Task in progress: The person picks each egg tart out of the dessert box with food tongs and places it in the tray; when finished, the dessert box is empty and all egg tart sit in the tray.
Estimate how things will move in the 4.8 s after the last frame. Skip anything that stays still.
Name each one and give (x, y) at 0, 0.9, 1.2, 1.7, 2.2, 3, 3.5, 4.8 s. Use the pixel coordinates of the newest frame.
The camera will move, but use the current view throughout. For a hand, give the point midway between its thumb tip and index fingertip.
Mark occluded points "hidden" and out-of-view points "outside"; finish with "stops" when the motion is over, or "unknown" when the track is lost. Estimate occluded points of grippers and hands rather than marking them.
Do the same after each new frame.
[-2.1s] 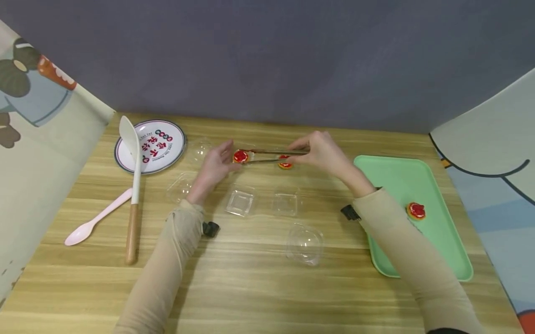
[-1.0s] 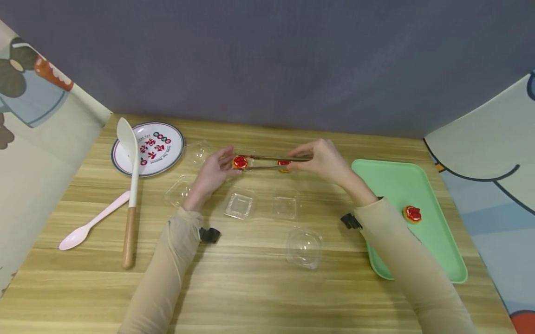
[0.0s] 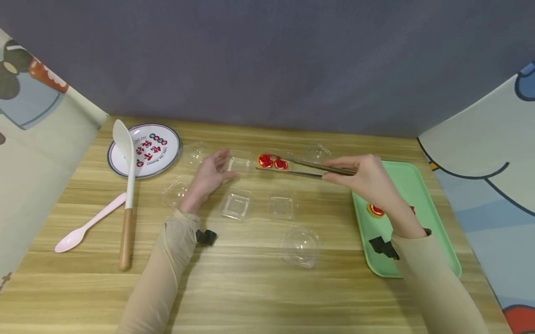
metal food tongs: (308, 168) (381, 223) (406, 245) (436, 270) (438, 279) (436, 276) (414, 250) (337, 179)
red-topped egg tart: (265, 161) (328, 199) (349, 213) (380, 232) (381, 240) stops
right hand: (326, 172) (403, 235) (429, 258) (468, 289) (471, 298) (469, 291) (436, 266) (355, 186)

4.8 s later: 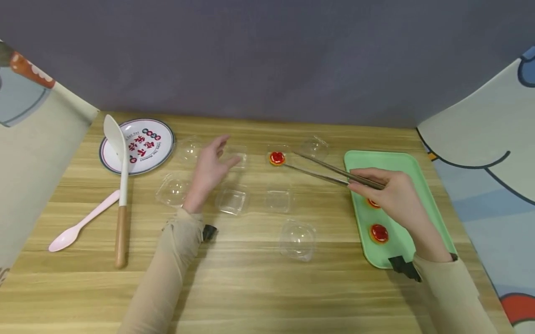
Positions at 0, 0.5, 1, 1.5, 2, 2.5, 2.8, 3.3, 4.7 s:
metal food tongs: (334, 173) (326, 167) (320, 164) (316, 164) (315, 166) (321, 167) (331, 170) (370, 191) (468, 274)
red-topped egg tart: (277, 159) (277, 159) (277, 159) (276, 160) (274, 162) (277, 162) (285, 161) (321, 170) (410, 231)
left hand: (237, 146) (266, 150) (273, 156) stops
right hand: (352, 180) (341, 172) (334, 169) (330, 168) (330, 169) (335, 170) (348, 174) (396, 200) (501, 293)

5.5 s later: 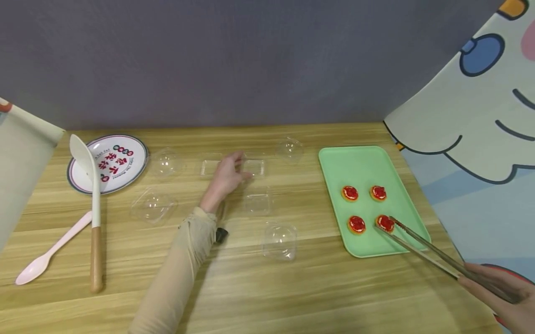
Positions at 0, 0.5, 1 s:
metal food tongs: (441, 260) (416, 235) hidden
right hand: (467, 270) (438, 248) unknown

